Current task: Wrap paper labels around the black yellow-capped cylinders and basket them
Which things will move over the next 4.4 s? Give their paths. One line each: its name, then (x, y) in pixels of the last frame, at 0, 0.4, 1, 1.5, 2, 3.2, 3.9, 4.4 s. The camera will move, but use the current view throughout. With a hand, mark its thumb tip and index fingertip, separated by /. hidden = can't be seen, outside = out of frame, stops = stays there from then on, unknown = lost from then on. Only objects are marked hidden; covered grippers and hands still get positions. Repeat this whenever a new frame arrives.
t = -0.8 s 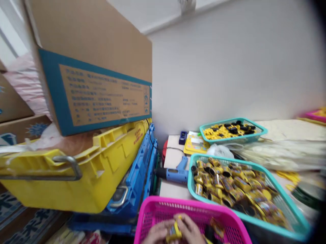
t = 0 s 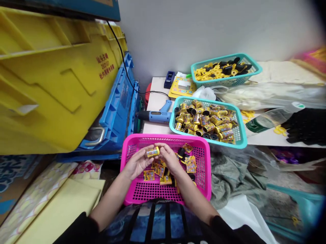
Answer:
black yellow-capped cylinder with yellow label: (152, 152) (148, 160) (214, 117) hidden hidden hidden hidden hidden
black yellow-capped cylinder: hidden hidden (167, 155) (166, 153) (165, 158) (166, 164) (161, 164) (154, 165)
yellow printed paper label: hidden hidden (156, 164) (156, 164) (145, 168) (142, 162) (148, 168) (142, 169)
left hand: (148, 152)/(153, 147) (152, 162)/(151, 155) (140, 158)/(140, 154) (149, 179)/(154, 170) (146, 170)/(148, 170) (144, 162)/(141, 158) (147, 165)/(148, 156) (144, 166)/(144, 153)
right hand: (159, 148)/(155, 146) (152, 158)/(148, 150) (206, 121)/(214, 112) (161, 164)/(164, 164) (164, 164)/(163, 156) (159, 161)/(160, 165) (152, 164)/(152, 159) (146, 164)/(147, 165)

